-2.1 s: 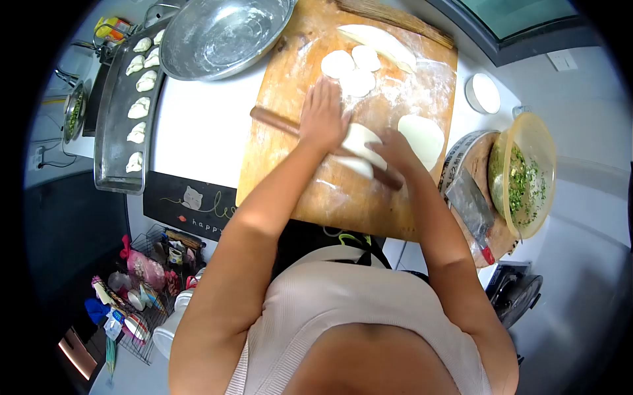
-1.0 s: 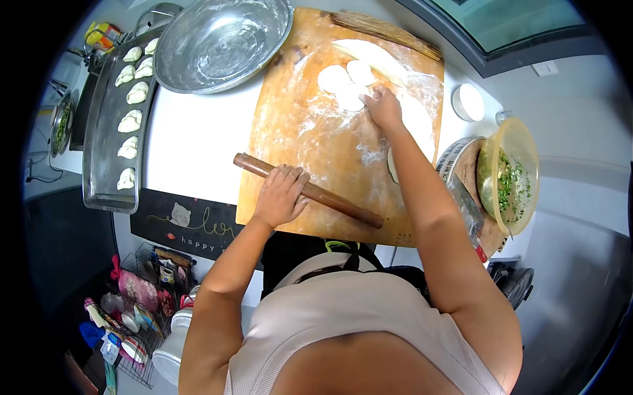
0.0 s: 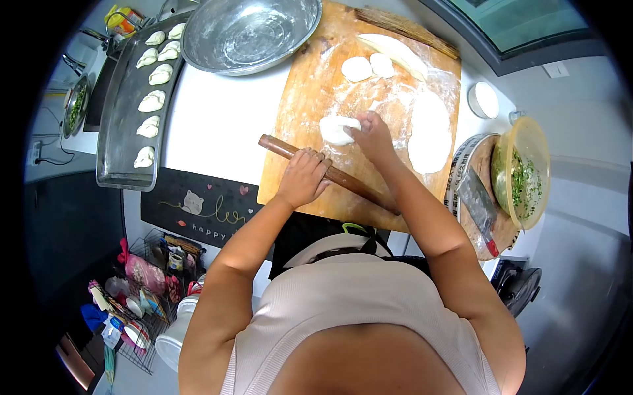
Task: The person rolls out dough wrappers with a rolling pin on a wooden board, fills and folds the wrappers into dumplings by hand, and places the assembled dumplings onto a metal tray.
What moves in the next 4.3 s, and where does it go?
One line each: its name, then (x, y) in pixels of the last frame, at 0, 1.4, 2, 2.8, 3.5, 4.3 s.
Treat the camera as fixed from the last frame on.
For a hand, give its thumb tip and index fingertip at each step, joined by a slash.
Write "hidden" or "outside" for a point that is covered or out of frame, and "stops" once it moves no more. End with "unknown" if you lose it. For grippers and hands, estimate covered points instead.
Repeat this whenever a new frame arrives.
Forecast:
wooden rolling pin: (330, 173) (318, 158) (322, 116) (324, 143) (332, 153) (338, 166)
round dough wrapper: (339, 129) (339, 134) (339, 134) (345, 129) (352, 137) (363, 148)
left hand: (328, 181)/(329, 161) (310, 167)/(308, 144) (323, 103)/(313, 76) (332, 113)/(321, 85) (344, 133)/(330, 104) (344, 151)/(332, 122)
right hand: (346, 128)/(351, 121) (360, 161)/(369, 132) (355, 101)/(369, 79) (343, 127)/(352, 116) (353, 127)/(357, 114) (372, 149)/(371, 140)

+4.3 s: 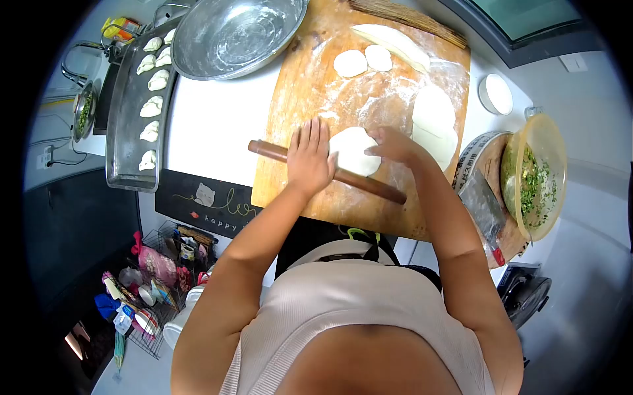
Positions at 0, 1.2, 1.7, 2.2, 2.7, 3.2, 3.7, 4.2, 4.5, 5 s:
wooden rolling pin: (327, 170) (329, 183) (321, 170) (315, 168) (312, 171) (315, 120) (306, 156) (308, 168) (310, 146) (312, 142)
round dough wrapper: (355, 151) (394, 144) (428, 119) stops
round dough wrapper: (378, 58) (378, 58) (375, 57) (329, 139) (325, 141) (331, 137) (331, 137) (328, 145) (335, 134) (341, 134)
left hand: (334, 154)/(321, 125) (329, 193)/(330, 165) (322, 177)/(323, 156) (319, 180)/(320, 159) (316, 178)/(318, 163) (335, 103)/(329, 70) (308, 166)/(304, 140) (311, 161)/(299, 128) (323, 120)/(307, 89) (329, 118)/(312, 88)
right hand: (365, 151)/(367, 141) (401, 137)/(407, 128) (373, 68)/(375, 54) (342, 149)/(335, 141) (338, 154)/(326, 142) (372, 124)/(387, 98) (351, 165)/(362, 140) (332, 138)/(333, 125) (328, 127)/(332, 117) (334, 126)/(336, 117)

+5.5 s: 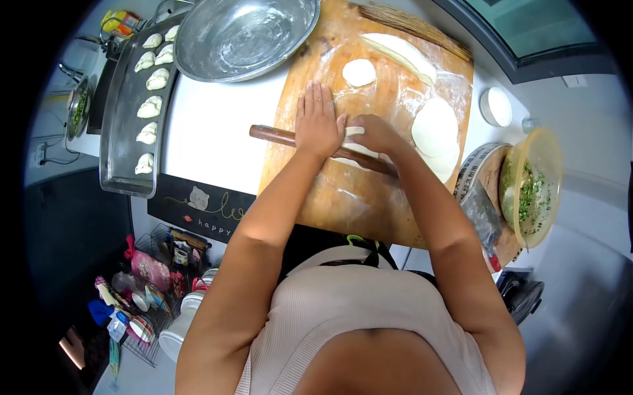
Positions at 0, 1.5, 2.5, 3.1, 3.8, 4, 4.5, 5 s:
wooden rolling pin: (326, 148) (323, 182) (319, 179) (329, 147) (319, 180) (322, 176) (326, 157) (326, 177)
round dough wrapper: (355, 146) (422, 142) (430, 136) stops
round dough wrapper: (359, 73) (359, 73) (348, 108) (352, 151) (347, 158) (348, 158) (348, 151) (341, 161)
left hand: (342, 120)/(323, 91) (326, 191)/(325, 162) (322, 188)/(323, 167) (351, 146)/(344, 107) (319, 187)/(320, 171) (327, 185)/(320, 161) (318, 163)/(315, 140) (329, 156)/(319, 124)
right hand: (350, 141)/(354, 129) (438, 135)/(438, 129) (345, 117)/(345, 99) (372, 163)/(393, 137) (362, 151)/(366, 141) (374, 166)/(387, 144) (362, 139)/(369, 121) (345, 157)/(348, 147)

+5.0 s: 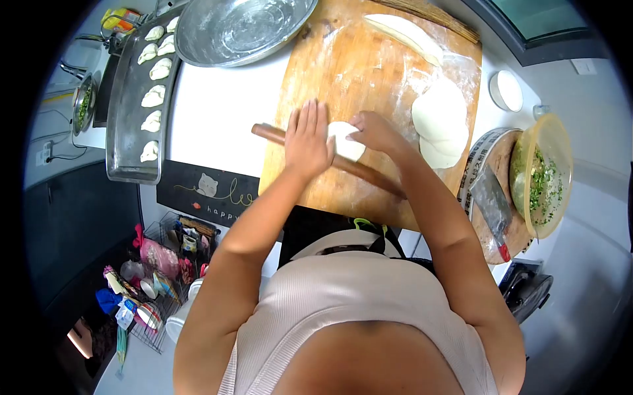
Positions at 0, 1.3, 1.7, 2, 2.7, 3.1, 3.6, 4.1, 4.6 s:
wooden rolling pin: (329, 158) (340, 152) (346, 142) (337, 175) (336, 178) (317, 134) (328, 50) (326, 45) (326, 45)
round dough wrapper: (345, 141) (364, 141) (373, 139) (377, 141) (383, 149) (394, 155) (387, 147) (398, 157) (396, 159)
left hand: (332, 136)/(321, 104) (353, 131)/(342, 96) (365, 112)/(353, 79) (342, 176)/(334, 139) (334, 185)/(338, 161) (307, 150)/(299, 133) (330, 57)/(322, 38) (380, 144)/(387, 127) (376, 152)/(385, 141)
right hand: (349, 138)/(352, 128) (363, 131)/(369, 119) (374, 136)/(382, 125) (382, 129)/(389, 122) (392, 137)/(394, 133) (399, 153)/(416, 130) (366, 165)/(376, 122) (420, 146)/(416, 133) (407, 162)/(423, 158)

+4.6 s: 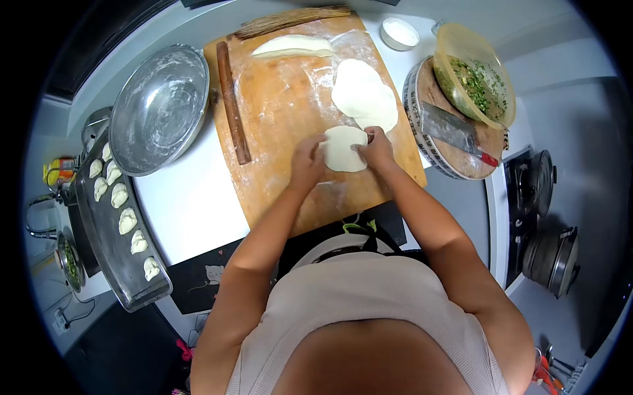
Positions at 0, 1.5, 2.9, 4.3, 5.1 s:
round dough wrapper: (345, 149) (458, 109) (463, 70) (465, 67) (476, 69)
metal spoon: hidden (468, 69) (479, 105) (479, 106) (509, 75)
left hand: (326, 154)/(327, 142) (461, 98)/(447, 82) (462, 56)/(457, 57) (457, 51)/(461, 48) (469, 52)/(474, 52)
right hand: (356, 145)/(367, 134) (473, 73)/(468, 69) (488, 105)/(478, 104) (488, 109)/(483, 107) (520, 85)/(512, 79)

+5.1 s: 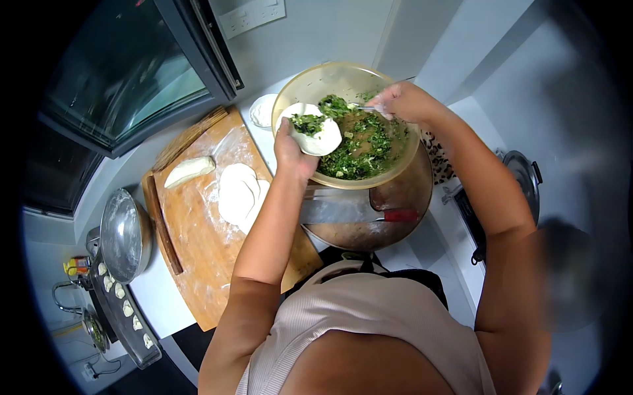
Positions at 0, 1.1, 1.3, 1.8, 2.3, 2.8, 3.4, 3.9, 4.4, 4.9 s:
round dough wrapper: (311, 129) (318, 125) (298, 127) (285, 127) (324, 129) (336, 119) (336, 126) (327, 125) (325, 124) (332, 126)
metal spoon: (360, 107) (369, 106) (371, 143) (355, 151) (365, 110) (360, 124) (357, 134) (381, 119) hidden hidden
left hand: (285, 119)/(303, 108) (290, 119)/(311, 106) (270, 122)/(289, 107) (256, 122)/(274, 108) (297, 119)/(317, 108) (309, 108)/(334, 97) (312, 117)/(336, 107) (302, 114)/(323, 104) (299, 112)/(323, 102) (310, 111)/(335, 104)
right hand: (381, 110)/(368, 108) (392, 127)/(382, 115) (384, 149)/(379, 146) (367, 149)/(358, 149) (386, 116)/(375, 113) (376, 146)/(365, 126) (378, 156)/(362, 138) (400, 142)/(389, 127) (369, 156)/(376, 144) (359, 149)/(355, 142)

